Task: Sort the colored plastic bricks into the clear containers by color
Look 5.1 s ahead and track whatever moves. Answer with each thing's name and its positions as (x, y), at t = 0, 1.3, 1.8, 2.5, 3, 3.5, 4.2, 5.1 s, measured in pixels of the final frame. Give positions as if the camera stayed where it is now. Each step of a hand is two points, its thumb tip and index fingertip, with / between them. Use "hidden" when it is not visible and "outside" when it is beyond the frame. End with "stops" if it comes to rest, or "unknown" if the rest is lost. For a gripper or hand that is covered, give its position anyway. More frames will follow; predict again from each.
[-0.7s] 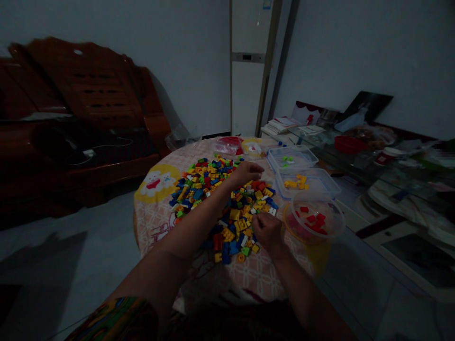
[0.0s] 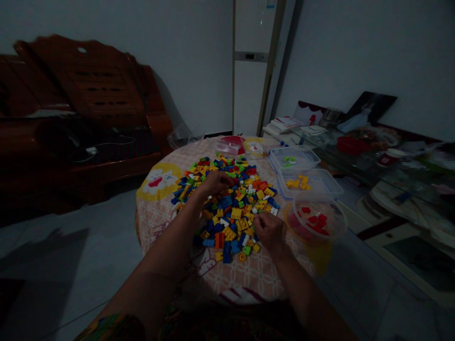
small yellow brick: hidden (238, 189) (289, 176) hidden hidden hidden hidden hidden
left hand: (227, 187)/(232, 185) (240, 188)/(238, 190) (283, 174)/(286, 171) (234, 197)/(239, 194) (236, 196)/(237, 194) (243, 186)/(241, 186) (259, 182)/(263, 178) (249, 201)/(247, 199)

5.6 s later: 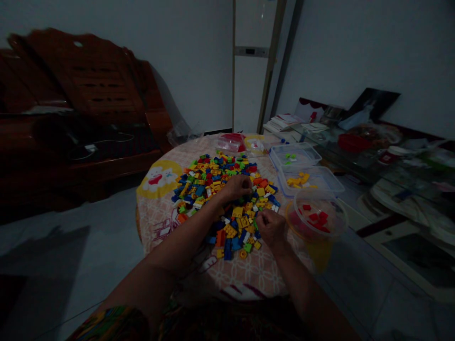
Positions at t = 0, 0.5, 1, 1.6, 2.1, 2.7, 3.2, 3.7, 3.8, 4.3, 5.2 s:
small yellow brick: hidden hidden hidden hidden hidden hidden (268, 205) (268, 205) (271, 190) hidden hidden
green rectangular brick: hidden hidden hidden (262, 222) (262, 222) (262, 222) (262, 222) (262, 222) (262, 222) (262, 222) (270, 211)
left hand: (249, 193)/(250, 189) (259, 197)/(262, 198) unknown
right hand: (263, 214)/(263, 225) (263, 214)/(262, 224) (263, 213)/(262, 224) (268, 211)/(267, 222) (267, 228)/(269, 242) (266, 226)/(264, 233) (272, 224)/(269, 230) (270, 224)/(268, 230) (268, 225)/(266, 230) (269, 224)/(267, 230) (275, 220)/(270, 231)

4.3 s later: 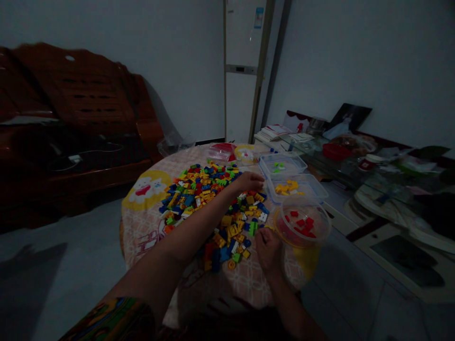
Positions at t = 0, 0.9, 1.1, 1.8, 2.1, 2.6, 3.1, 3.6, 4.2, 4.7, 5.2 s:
green rectangular brick: (253, 228) (254, 220) (258, 207) hidden hidden hidden hidden hidden hidden hidden hidden
green square brick: (236, 258) (236, 258) (236, 258) (236, 258) (236, 258) (236, 258) (244, 243) (249, 232) hidden hidden hidden
left hand: (264, 185)/(264, 181) (254, 220)/(258, 217) (261, 209)/(259, 207) (252, 198)/(254, 193) (231, 205)/(234, 198) (212, 208)/(214, 206) (222, 212)/(223, 210) (251, 231)/(255, 224) (267, 158)/(267, 152) (175, 212)/(176, 213) (186, 246)/(196, 236)
right hand: (258, 232)/(256, 239) (263, 228)/(260, 240) (262, 229)/(259, 241) (262, 231)/(259, 242) (264, 230)/(262, 243) (238, 260)/(241, 254) (250, 245)/(246, 238) (254, 242)/(251, 231) (253, 239)/(249, 230) (252, 242)/(249, 234) (252, 242)/(249, 235)

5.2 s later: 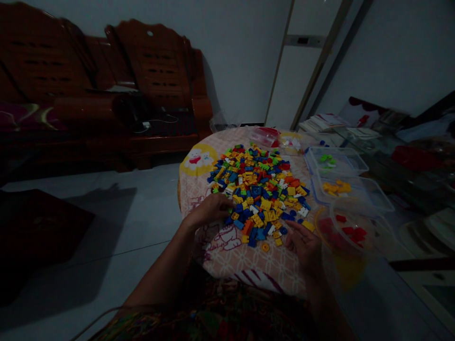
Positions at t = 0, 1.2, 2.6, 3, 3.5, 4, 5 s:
left hand: (227, 214)/(236, 209) (217, 188)/(214, 193) (324, 155)/(325, 144) (270, 192)/(273, 186) (222, 192)/(223, 193) (227, 194)/(226, 196) (241, 192)/(242, 191)

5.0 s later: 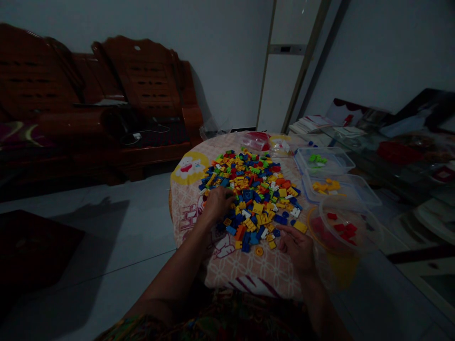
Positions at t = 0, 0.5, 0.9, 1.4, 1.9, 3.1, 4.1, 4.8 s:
small green brick: hidden hidden (232, 198) (249, 189) (317, 156) hidden hidden hidden
small lime green brick: hidden hidden hidden hidden hidden hidden (231, 193) (242, 199)
left hand: (233, 198)/(234, 197) (233, 196)/(235, 196) (235, 202)/(235, 198) (248, 188)/(246, 189) (315, 148)/(314, 144) (227, 199)/(227, 197) (232, 194)/(231, 194) (243, 203)/(239, 198)

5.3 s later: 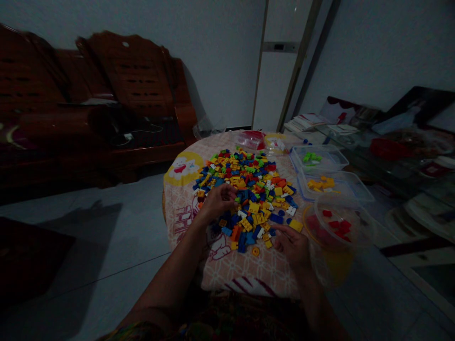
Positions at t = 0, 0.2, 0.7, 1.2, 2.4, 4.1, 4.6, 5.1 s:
left hand: (238, 206)/(235, 194) (232, 204)/(229, 193) (213, 190)/(212, 186) (224, 191)/(223, 189) (307, 155)/(306, 148) unknown
right hand: (277, 233)/(272, 228) (277, 232)/(272, 229) (277, 232)/(272, 229) (276, 232)/(272, 228) (277, 231)/(271, 228) (276, 232)/(271, 229) (249, 200)/(248, 190) (260, 194)/(255, 192)

